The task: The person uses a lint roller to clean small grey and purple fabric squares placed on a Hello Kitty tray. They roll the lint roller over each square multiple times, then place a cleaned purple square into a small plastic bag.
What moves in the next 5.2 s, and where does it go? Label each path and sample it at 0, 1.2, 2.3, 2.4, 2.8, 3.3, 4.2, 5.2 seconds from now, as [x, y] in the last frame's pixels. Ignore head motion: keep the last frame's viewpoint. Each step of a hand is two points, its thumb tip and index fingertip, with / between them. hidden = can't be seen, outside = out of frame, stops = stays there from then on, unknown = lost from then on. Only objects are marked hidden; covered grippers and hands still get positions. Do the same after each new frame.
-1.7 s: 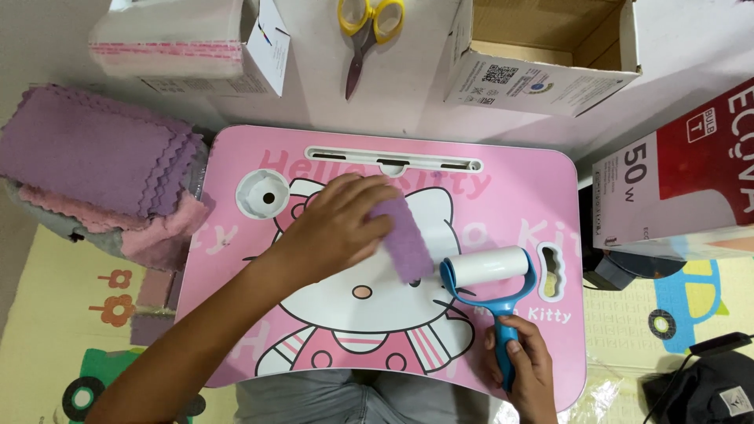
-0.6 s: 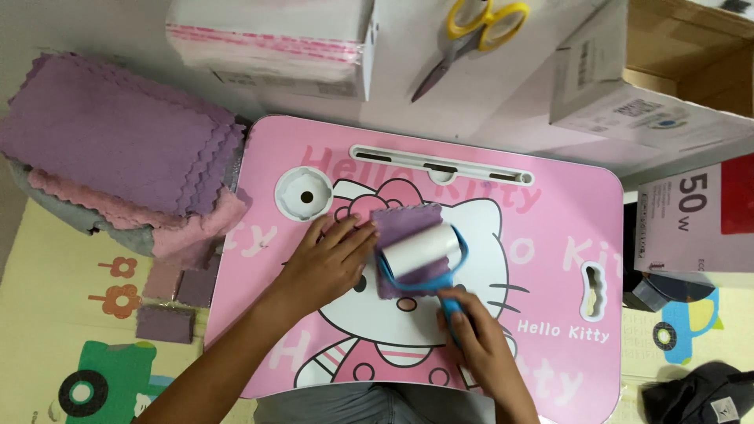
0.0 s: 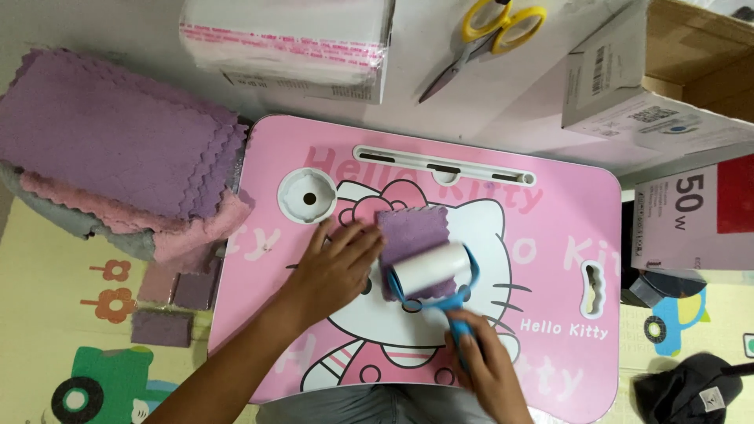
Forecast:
blue lint roller: [443, 302] [450, 328] [440, 329] [438, 335] [442, 256] [439, 310] [747, 196] outside
left hand: [368, 269]/[383, 237] [373, 266]/[390, 245] [359, 258]/[387, 238] [359, 259]/[388, 238] [357, 259]/[385, 239] [359, 259]/[387, 238] [360, 262]/[387, 242] [354, 253]/[382, 235]
right hand: [465, 333]/[449, 316] [458, 369]/[449, 351] [453, 369]/[441, 354] [442, 378]/[434, 363] [439, 284]/[437, 266] [442, 347]/[432, 331] [713, 285]/[734, 253] outside

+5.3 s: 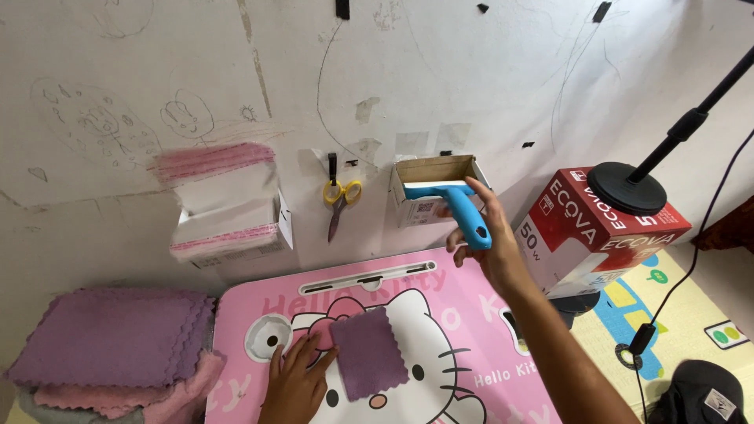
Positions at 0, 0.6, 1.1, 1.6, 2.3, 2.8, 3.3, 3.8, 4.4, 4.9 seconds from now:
left hand: [320, 375]/[336, 349] [331, 360]/[333, 329] [340, 336]/[337, 326] [347, 328]/[351, 318] [352, 353]/[359, 343] [351, 368]/[360, 362] [355, 374]/[362, 370] [355, 382]/[362, 373] [351, 384]/[359, 381] [332, 356]/[347, 339]
right hand: [491, 205]/[467, 180] [381, 340]/[375, 306] [375, 333]/[375, 311] [388, 320]/[389, 317] [396, 347]/[396, 338] [402, 359]/[396, 354] [402, 364]/[395, 360] [409, 369]/[403, 357] [410, 369]/[404, 365] [389, 400]/[373, 390]

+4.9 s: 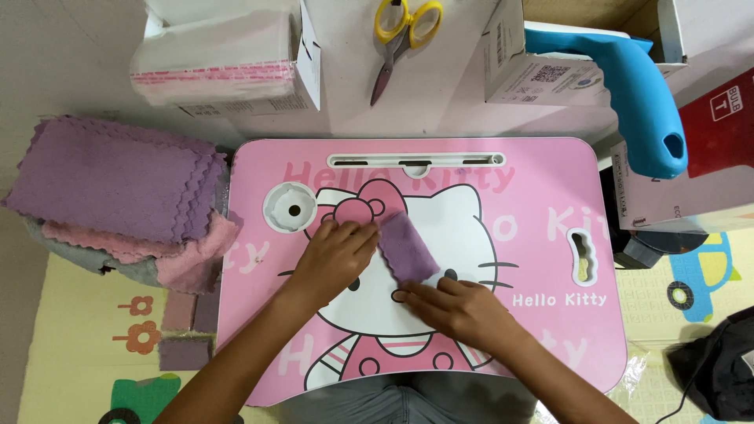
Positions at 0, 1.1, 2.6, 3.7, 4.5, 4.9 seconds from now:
blue lint roller: [620, 68] [609, 67] [473, 308] [455, 307] [455, 277] [435, 252]
left hand: [357, 242]/[377, 229] [389, 266]/[387, 218] [391, 284]/[382, 224] stops
right hand: [414, 305]/[399, 293] [644, 160]/[640, 103] [498, 354]/[482, 322] [483, 339]/[462, 316] [492, 295]/[461, 280] [472, 264]/[440, 256]

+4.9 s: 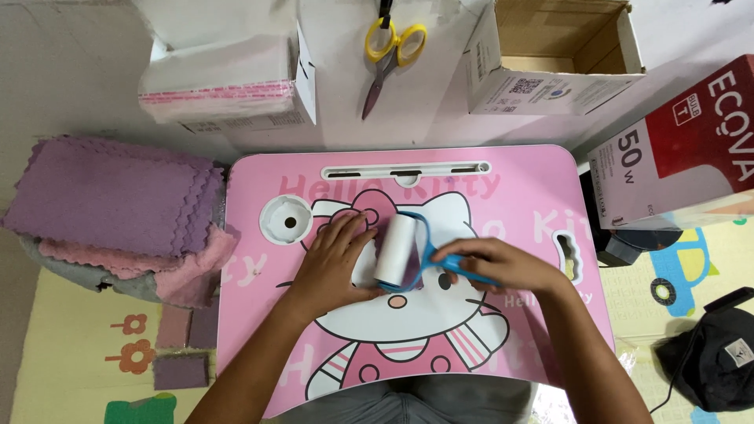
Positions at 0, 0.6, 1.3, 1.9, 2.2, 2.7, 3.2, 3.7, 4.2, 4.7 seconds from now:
small purple fabric square: [411, 257] [411, 257] [411, 257] [411, 257] [411, 257] [411, 257] [411, 257] [410, 264] [432, 261] [420, 263]
blue lint roller: [429, 257] [458, 277] [419, 250] [448, 281] [413, 252] [465, 277] [503, 284] [506, 288] [513, 287] [522, 279]
left hand: [383, 291]/[374, 231] [382, 291]/[374, 233] [382, 292]/[371, 235] [381, 291]/[374, 234] [384, 290]/[370, 237] [380, 291]/[374, 234] [372, 246]/[397, 232] [394, 248]/[412, 253] [415, 241]/[431, 239] [399, 254]/[391, 268]
right hand: [465, 266]/[434, 260] [490, 293]/[462, 279] [427, 276]/[420, 249] [480, 291]/[455, 281] [445, 255]/[420, 254] [500, 289]/[475, 283] [530, 310]/[515, 295] [533, 316]/[515, 302] [538, 314]/[520, 300] [545, 311]/[530, 292]

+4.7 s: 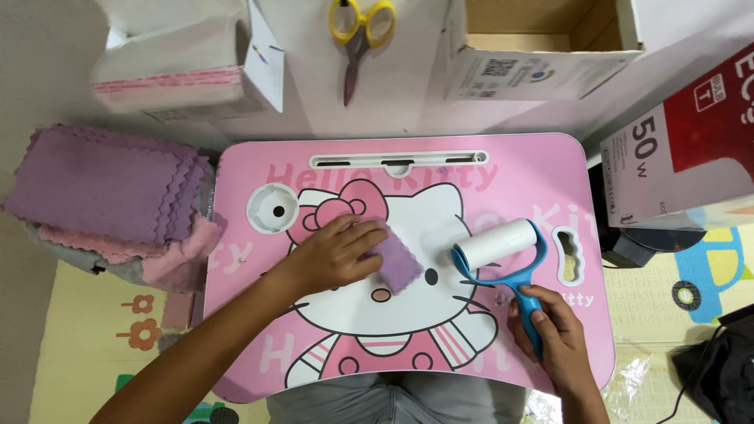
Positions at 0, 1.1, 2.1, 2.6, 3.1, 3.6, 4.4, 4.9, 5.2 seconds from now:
blue lint roller: [512, 276] [380, 249] [394, 244] [437, 255] [420, 289] [405, 258] [389, 252] [440, 289] [425, 292]
left hand: [377, 246]/[368, 259] [305, 240]/[317, 224] [324, 259]/[340, 233] [344, 272]/[365, 246] [342, 273]/[356, 245] [342, 272]/[348, 243] [330, 263]/[342, 231] [336, 274]/[355, 247] [337, 272]/[356, 247]
right hand: [535, 311]/[521, 290] [391, 279]/[381, 259] [421, 254]/[399, 249] [466, 269]/[442, 261] [438, 324]/[428, 299] [413, 293]/[405, 267] [411, 264]/[388, 259] [463, 310]/[444, 296] [440, 332]/[431, 303]

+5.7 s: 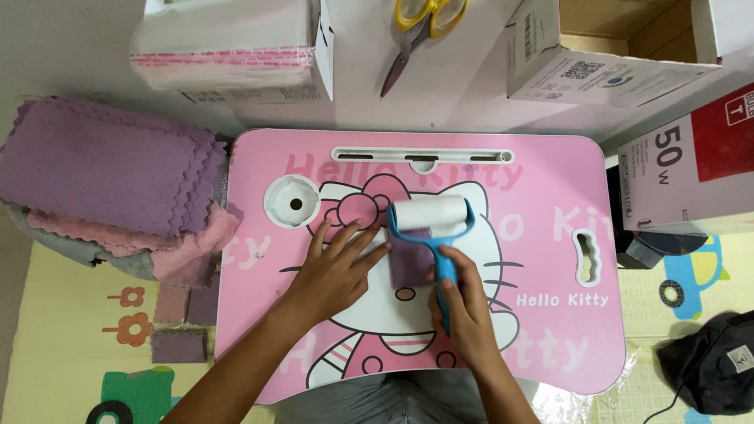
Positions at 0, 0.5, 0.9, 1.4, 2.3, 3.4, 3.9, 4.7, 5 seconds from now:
blue lint roller: [436, 241] [470, 323] [572, 236] [651, 71] [639, 60] [620, 61] stops
left hand: [366, 269]/[388, 245] [364, 266]/[388, 245] [365, 271]/[392, 246] [363, 266]/[389, 243] [364, 264]/[388, 244] [257, 71]/[255, 22] outside outside outside
right hand: [446, 278]/[439, 249] [493, 360]/[477, 334] [577, 305]/[580, 269] [678, 155]/[697, 90] outside/[703, 2] [429, 233]/[426, 207] stops

